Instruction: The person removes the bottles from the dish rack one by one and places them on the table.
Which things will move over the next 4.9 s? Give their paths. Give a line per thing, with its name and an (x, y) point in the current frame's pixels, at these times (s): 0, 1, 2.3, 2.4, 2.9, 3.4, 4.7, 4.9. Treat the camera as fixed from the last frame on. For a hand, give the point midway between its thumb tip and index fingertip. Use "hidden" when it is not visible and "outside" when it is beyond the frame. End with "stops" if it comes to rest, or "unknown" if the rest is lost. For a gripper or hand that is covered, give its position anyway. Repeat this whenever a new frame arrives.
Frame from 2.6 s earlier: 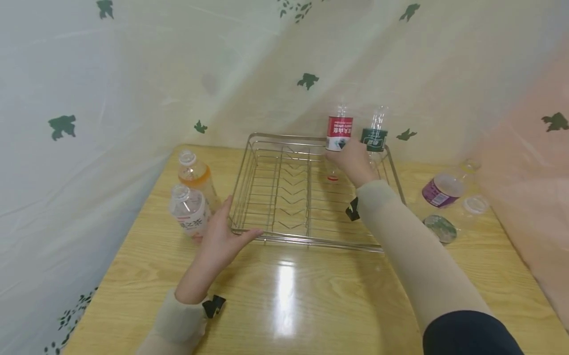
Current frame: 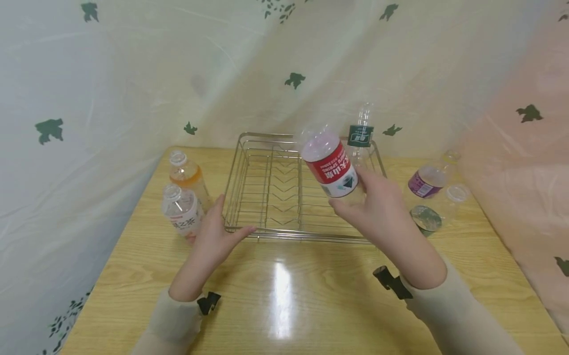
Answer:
clear bottle with red and white label: (334, 175) (326, 217) (323, 239) (323, 236) (298, 226) (254, 232) (213, 240) (214, 239)
left hand: (241, 209) (278, 211) (300, 233) (297, 234) (268, 237) (232, 245) (212, 252) (204, 254)
right hand: (336, 188) (339, 225) (323, 241) (322, 241) (386, 207) (388, 213) (384, 216) (384, 215)

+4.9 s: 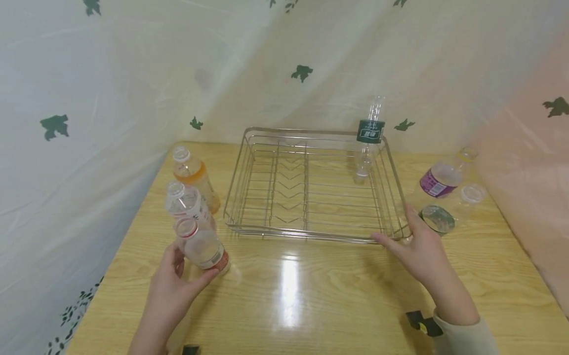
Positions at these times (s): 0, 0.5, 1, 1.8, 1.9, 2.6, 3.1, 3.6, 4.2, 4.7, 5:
left hand: (205, 253) (191, 247) (188, 234) (217, 208) (220, 206) (222, 199) (250, 195) (297, 185) (324, 165) (345, 149) (361, 143)

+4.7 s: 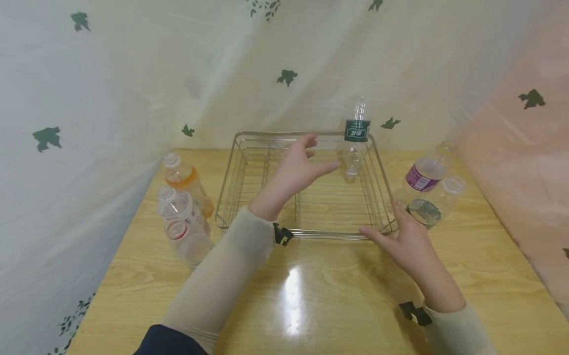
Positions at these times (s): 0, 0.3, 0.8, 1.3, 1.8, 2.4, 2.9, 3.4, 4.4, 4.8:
clear bottle with dark green label: (356, 137) (356, 137) (356, 137) (355, 136) (356, 135) (368, 124) (366, 138) (332, 185) (314, 219) (321, 234)
left hand: (329, 148) (344, 142) (348, 137) (356, 147) (360, 149) (361, 143) (348, 158) (305, 195) (284, 218) (289, 228)

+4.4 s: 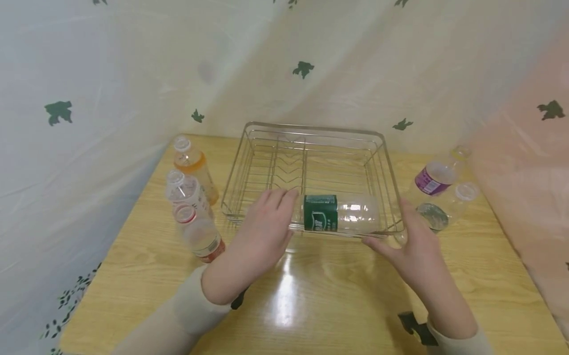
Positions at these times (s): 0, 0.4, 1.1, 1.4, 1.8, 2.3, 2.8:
clear bottle with dark green label: (325, 214) (332, 229) (345, 245) (358, 242) (389, 239) (413, 246) (409, 251)
left hand: (295, 211) (299, 222) (320, 233) (299, 224) (280, 217) (274, 221) (271, 220)
right hand: (383, 217) (351, 232) (348, 245) (360, 243) (388, 245) (401, 249) (400, 252)

